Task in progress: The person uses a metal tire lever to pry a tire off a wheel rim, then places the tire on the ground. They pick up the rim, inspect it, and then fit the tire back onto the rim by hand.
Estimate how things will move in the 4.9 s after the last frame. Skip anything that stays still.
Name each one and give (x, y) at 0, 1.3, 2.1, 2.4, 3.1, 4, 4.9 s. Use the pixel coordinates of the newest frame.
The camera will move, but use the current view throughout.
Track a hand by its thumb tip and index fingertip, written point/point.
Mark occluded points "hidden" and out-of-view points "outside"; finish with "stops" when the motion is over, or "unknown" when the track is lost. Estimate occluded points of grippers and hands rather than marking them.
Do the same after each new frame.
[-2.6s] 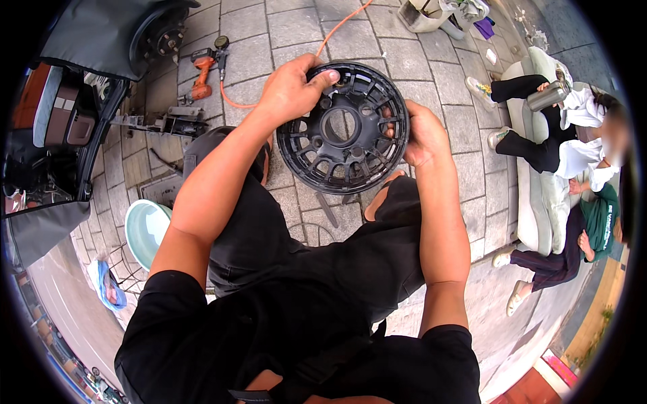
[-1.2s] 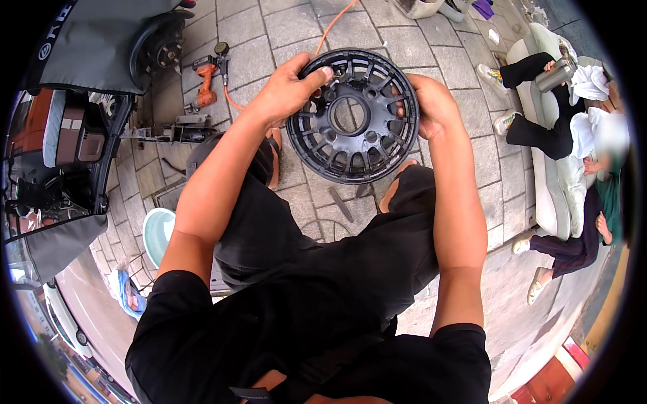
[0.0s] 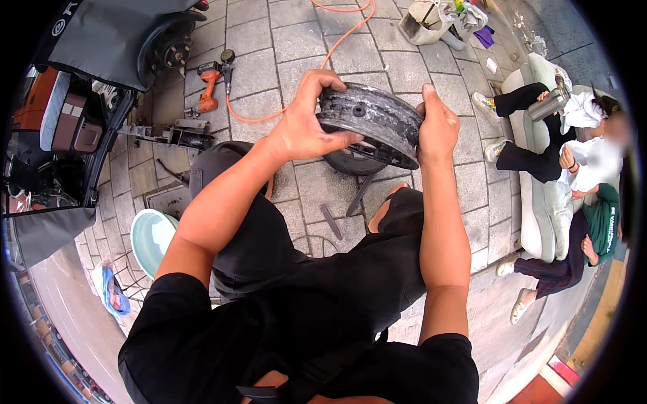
black spoked wheel rim: (370, 124) (374, 132) (371, 145) (357, 137) (378, 120) (363, 102) (371, 106)
left hand: (355, 135)/(341, 87) (353, 139)/(354, 92) (357, 145)/(348, 132) (332, 76)/(336, 102) (330, 61)/(351, 85) (332, 64)/(347, 92) (321, 53)/(332, 78)
right hand: (424, 87)/(414, 109) (431, 93)/(422, 117) (398, 82)/(403, 112) (422, 71)/(416, 74) (355, 119)/(362, 110) (368, 105)/(363, 108) (349, 110)/(344, 117)

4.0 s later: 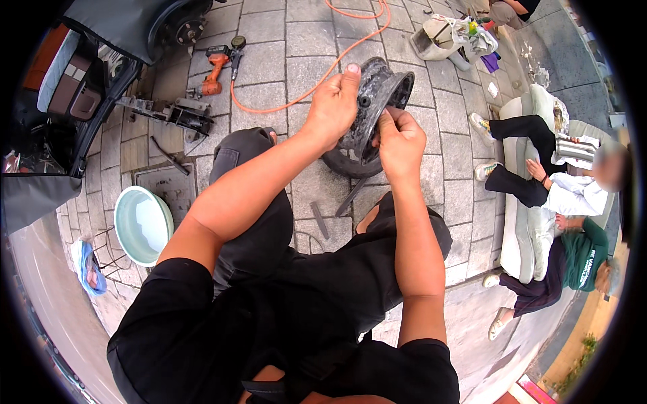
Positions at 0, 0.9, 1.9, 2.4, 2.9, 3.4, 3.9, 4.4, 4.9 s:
black spoked wheel rim: (376, 107) (385, 112) (401, 100) (404, 99) (390, 105) (385, 101) (373, 93) (372, 95) (376, 89)
left hand: (354, 66)/(362, 95) (347, 53)/(352, 79) (342, 65)/(350, 68) (335, 36)/(359, 71) (322, 42)/(340, 71) (316, 48)/(334, 72) (346, 59)/(359, 71) (354, 64)/(355, 86) (360, 70)/(354, 93)
right hand: (381, 110)/(375, 113) (364, 112)/(358, 118) (362, 106)/(363, 116) (363, 109)/(375, 101) (342, 107)/(356, 99) (342, 107)/(350, 96) (376, 110)/(371, 103) (372, 113)/(385, 94) (370, 108)/(376, 92)

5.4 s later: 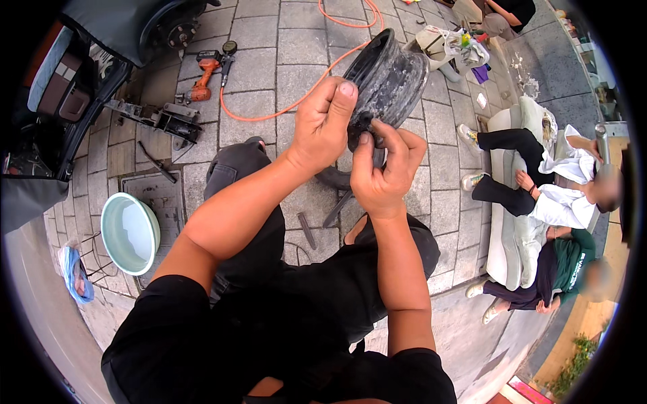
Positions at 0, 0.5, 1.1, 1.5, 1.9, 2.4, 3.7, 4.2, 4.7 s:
black spoked wheel rim: (384, 91) (390, 95) (392, 109) (393, 118) (393, 119) (378, 104) (365, 109) stops
left hand: (351, 87)/(354, 102) (343, 77)/(350, 101) (329, 59)/(353, 75) (326, 60)/(349, 77) (335, 66)/(355, 82) (346, 76)/(344, 100) (331, 80)/(339, 104) (333, 76)/(356, 89) (331, 75)/(355, 90)
right hand: (366, 138)/(384, 121) (394, 134)/(395, 126) (371, 131)/(372, 114) (370, 127)/(373, 117) (374, 122)/(370, 124) (380, 116)/(371, 119) (370, 134)/(369, 125) (374, 130)/(374, 117) (378, 130)/(373, 122)

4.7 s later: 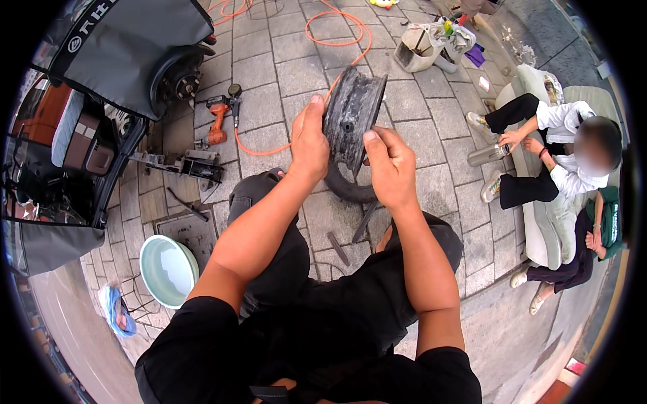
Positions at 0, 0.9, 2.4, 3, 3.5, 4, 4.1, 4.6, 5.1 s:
black spoked wheel rim: (354, 119) (358, 122) (344, 134) (347, 131) (345, 125) (344, 124) (347, 126) (357, 143) (344, 176)
left hand: (315, 98)/(340, 106) (308, 93)/(339, 102) (309, 97)/(334, 104) (313, 101)/(336, 108) (317, 102)/(327, 118) (311, 105)/(330, 114) (312, 104)/(332, 110) (345, 123)/(340, 103) (327, 164)/(343, 122)
right hand: (369, 137)/(365, 130) (354, 149)/(360, 126) (347, 151)/(354, 124) (351, 154)/(356, 126) (351, 154)/(357, 122) (351, 153)/(356, 121) (353, 150)/(358, 122) (371, 139)/(367, 122) (360, 160)/(349, 153)

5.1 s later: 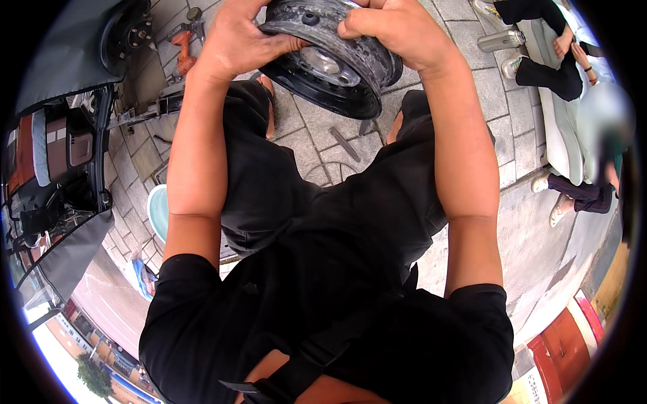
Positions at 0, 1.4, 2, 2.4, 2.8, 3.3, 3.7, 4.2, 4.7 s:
black spoked wheel rim: (329, 53) (339, 57) (345, 34) (340, 35) (345, 41) (341, 41) (339, 38) (341, 39) (337, 43)
left hand: (304, 42)/outside (319, 64)/(330, 16) outside (330, 10)/outside (327, 16)/outside (313, 5)/(306, 6) (308, 1)/outside (307, 3)/outside (295, 8)/(299, 7)
right hand: (345, 28)/(329, 24) (346, 84)/(357, 20) (388, 29)/(411, 0) (382, 20)/outside (395, 7)/(402, 3) (388, 6)/(402, 2) (383, 7)/outside (384, 7)/outside (382, 2)/(395, 3)

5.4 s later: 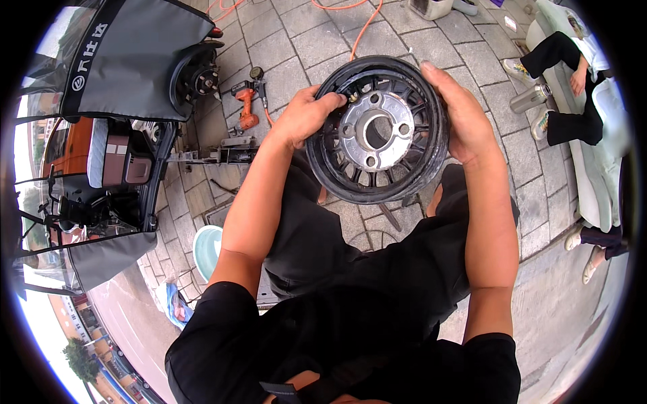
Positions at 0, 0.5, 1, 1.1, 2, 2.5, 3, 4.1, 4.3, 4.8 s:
black spoked wheel rim: (377, 130) (389, 134) (397, 134) (398, 133) (406, 134) (409, 135) (398, 132) (397, 135) (397, 135) (394, 129)
left hand: (342, 99)/(345, 101) (352, 101)/(353, 98) (353, 100)/(358, 100) (353, 100)/(358, 101) (359, 95)/(368, 80) (363, 114)/(372, 83) (358, 105)/(371, 75) (357, 99)/(368, 74) (359, 101)/(368, 73) (353, 106)/(363, 72)
right hand: (424, 61)/(409, 83) (436, 75)/(417, 73) (445, 84)/(425, 75) (446, 85)/(426, 76) (460, 85)/(444, 73) (463, 85)/(444, 72) (464, 82)/(449, 79) (456, 84)/(444, 97) (458, 86)/(444, 98) (460, 87)/(444, 88)

